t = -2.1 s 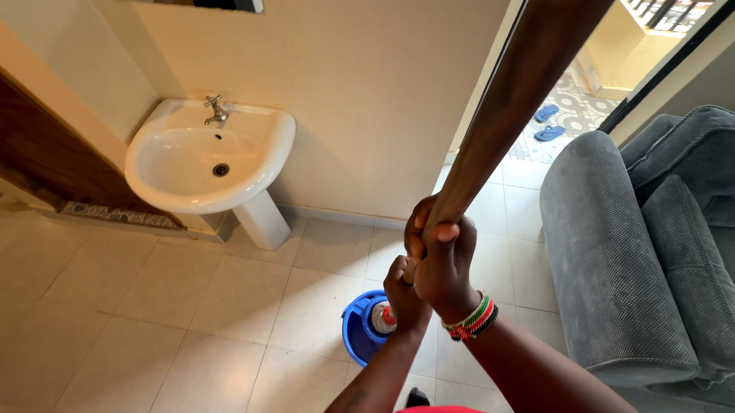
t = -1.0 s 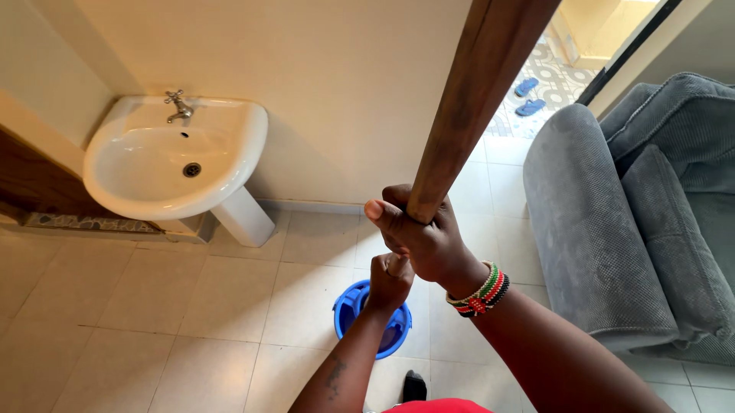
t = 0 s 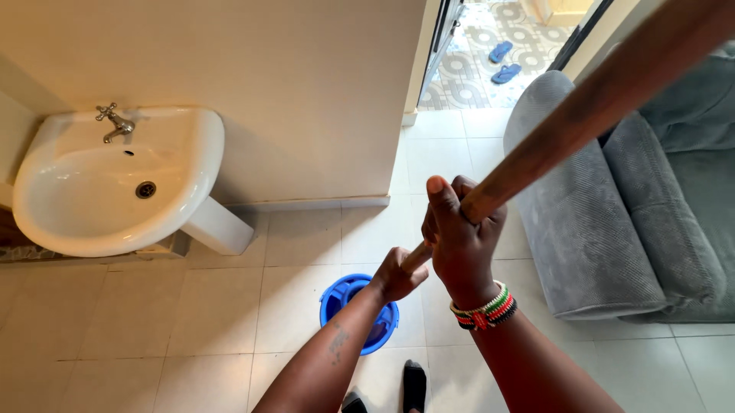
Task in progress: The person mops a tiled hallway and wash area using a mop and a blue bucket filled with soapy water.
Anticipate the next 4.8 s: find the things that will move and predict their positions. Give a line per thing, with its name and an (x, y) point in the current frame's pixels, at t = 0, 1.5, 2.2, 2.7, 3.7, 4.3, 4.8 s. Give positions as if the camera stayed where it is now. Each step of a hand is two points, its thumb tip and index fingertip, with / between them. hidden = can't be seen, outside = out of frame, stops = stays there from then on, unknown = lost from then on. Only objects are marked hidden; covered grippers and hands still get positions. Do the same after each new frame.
string mop with wooden handle: (418, 255) (445, 231) (444, 222) (444, 230) (339, 296) outside outside
left hand: (423, 271)/(417, 274) (431, 274)/(429, 291) (419, 256)/(420, 264) (420, 253)/(416, 268) (330, 311)/(310, 294) outside/(136, 407) outside
right hand: (437, 179)/(450, 221) (460, 281)/(458, 282) (412, 235)/(448, 247) (407, 209)/(428, 243) (323, 283)/(322, 271) outside outside

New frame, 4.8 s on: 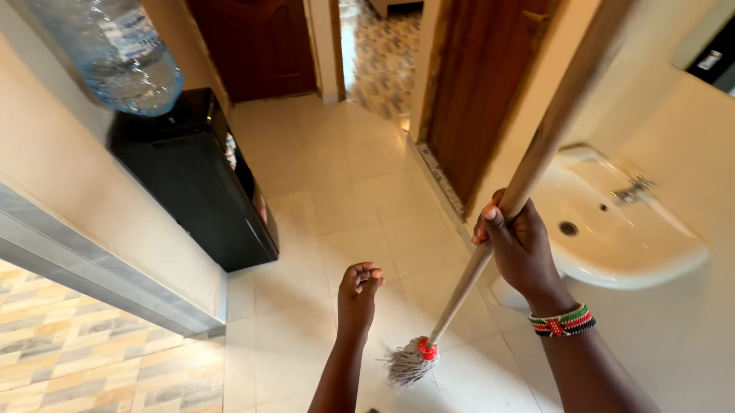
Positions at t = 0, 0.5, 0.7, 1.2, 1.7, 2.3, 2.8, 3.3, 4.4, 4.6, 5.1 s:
string mop with wooden handle: (477, 264) (377, 186) (356, 166) (347, 126) (366, 62) (378, 54) (392, 90) (392, 97) (321, 95) (319, 86) (296, 74)
left hand: (377, 273)/(374, 269) (331, 217)/(330, 215) (320, 191)/(318, 190) (334, 125)/(324, 116) (357, 72)/(350, 73) (374, 52)/(368, 49) (399, 122)/(398, 109) (403, 118)/(399, 125) (326, 110)/(320, 114) (324, 103)/(318, 107) (320, 94)/(312, 98)
right hand: (489, 209)/(489, 211) (393, 134)/(393, 153) (367, 115)/(366, 135) (343, 86)/(344, 101) (358, 54)/(346, 55) (367, 55)/(382, 37) (386, 41)/(385, 57) (390, 54)/(391, 65) (329, 63)/(331, 75) (327, 50)/(330, 60) (283, 41)/(295, 39)

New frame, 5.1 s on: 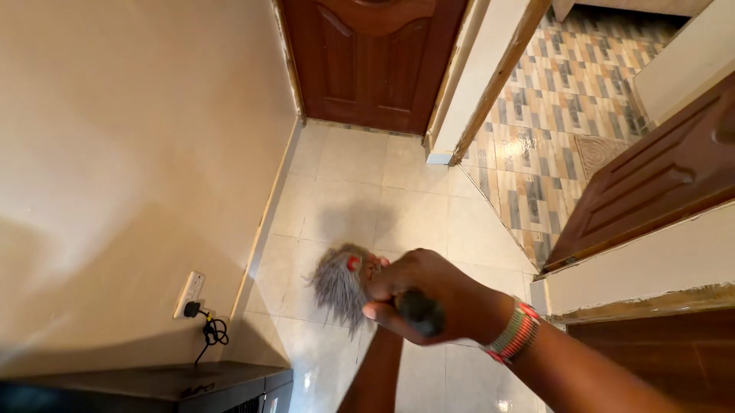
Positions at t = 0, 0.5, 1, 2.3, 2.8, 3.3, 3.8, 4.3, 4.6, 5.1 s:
string mop with wooden handle: (373, 279) (411, 208) (508, 238) (419, 321) (467, 371) (589, 399) outside (439, 389) (397, 390) (395, 374)
left hand: (408, 264)/(391, 259) (414, 291)/(378, 260) (481, 301)/(464, 272) (457, 350)/(450, 338) (522, 383)/(502, 352) outside/(600, 403) outside (439, 363)/(424, 366) (401, 370)/(388, 366) (394, 352)/(388, 348)
right hand: (367, 314)/(406, 310) (428, 244)/(430, 241) (533, 273)/(532, 277) (526, 379)/(507, 384) (618, 402)/(595, 405) outside outside outside outside outside

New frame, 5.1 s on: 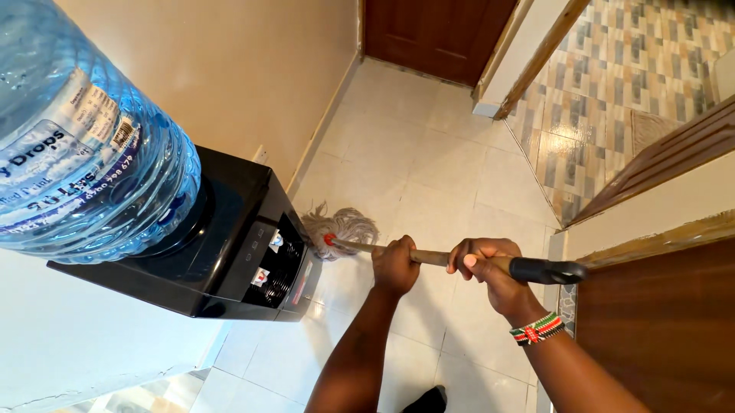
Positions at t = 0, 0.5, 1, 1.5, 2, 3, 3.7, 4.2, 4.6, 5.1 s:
string mop with wooden handle: (420, 256) (417, 280) (418, 272) (404, 270) (464, 282) (389, 294) (368, 341) (512, 394) outside outside
left hand: (417, 257)/(412, 252) (417, 286)/(412, 275) (432, 265)/(429, 265) (401, 268)/(397, 253) (472, 280)/(461, 272) (391, 297)/(382, 296) (361, 334)/(356, 329) (493, 368)/(491, 353) (546, 404)/(540, 392) (444, 409)/(444, 397)
right hand: (468, 256)/(485, 277) (464, 309)/(471, 319) (419, 339)/(447, 331) (471, 284)/(464, 300) (542, 306)/(542, 328) (465, 256)/(464, 269) (438, 362)/(449, 363) outside outside outside

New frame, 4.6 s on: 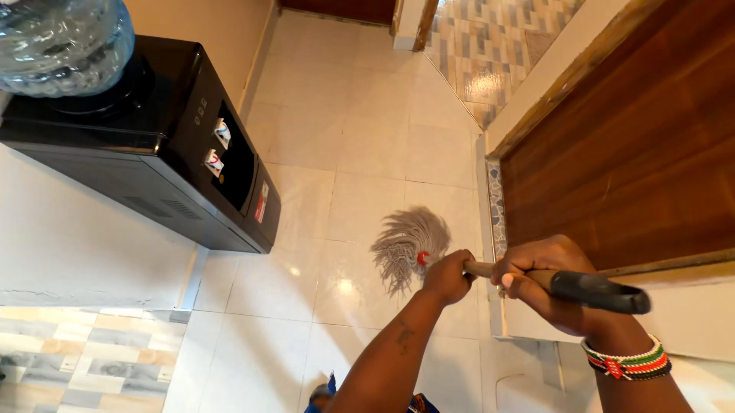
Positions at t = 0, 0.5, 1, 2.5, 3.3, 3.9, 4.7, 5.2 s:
string mop with wooden handle: (473, 267) (389, 287) (325, 320) (601, 402) (480, 351) (403, 382) outside outside
left hand: (476, 274)/(471, 266) (389, 294)/(388, 285) (322, 316)/(318, 312) (575, 403)/(576, 373) (468, 340)/(460, 335) (397, 363)/(386, 361) outside outside
right hand: (504, 280)/(510, 288) (446, 288)/(446, 310) (378, 331)/(381, 345) outside (586, 388)/(556, 398) outside outside outside

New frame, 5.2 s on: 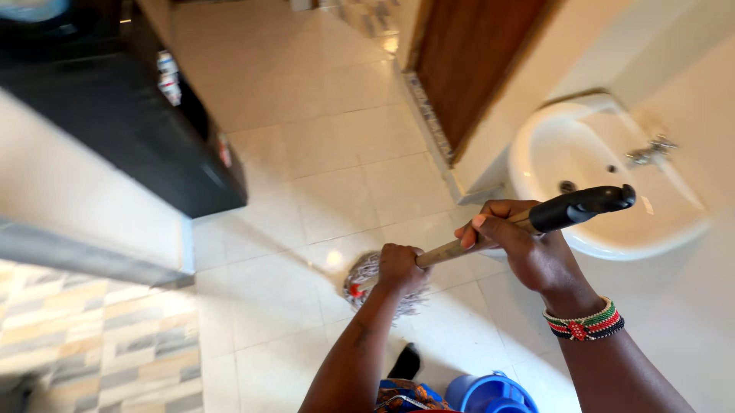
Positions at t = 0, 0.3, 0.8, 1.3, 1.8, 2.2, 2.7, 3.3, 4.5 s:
string mop with wooden handle: (431, 257) (351, 263) (294, 301) (411, 270) (520, 274) (521, 305) (441, 333) (531, 372) outside
left hand: (432, 260)/(424, 266) (357, 266)/(352, 267) (302, 301)/(298, 305) (411, 258)/(402, 275) (508, 280)/(502, 267) (503, 306)/(494, 301) (420, 332)/(412, 336) (498, 358)/(491, 341) outside/(635, 404)
right hand: (478, 217)/(470, 238) (394, 234)/(385, 251) (329, 264)/(326, 284) (460, 256)/(460, 270) (590, 289)/(594, 294) (609, 296)/(594, 315) (529, 322)/(527, 340) outside (710, 412)/outside

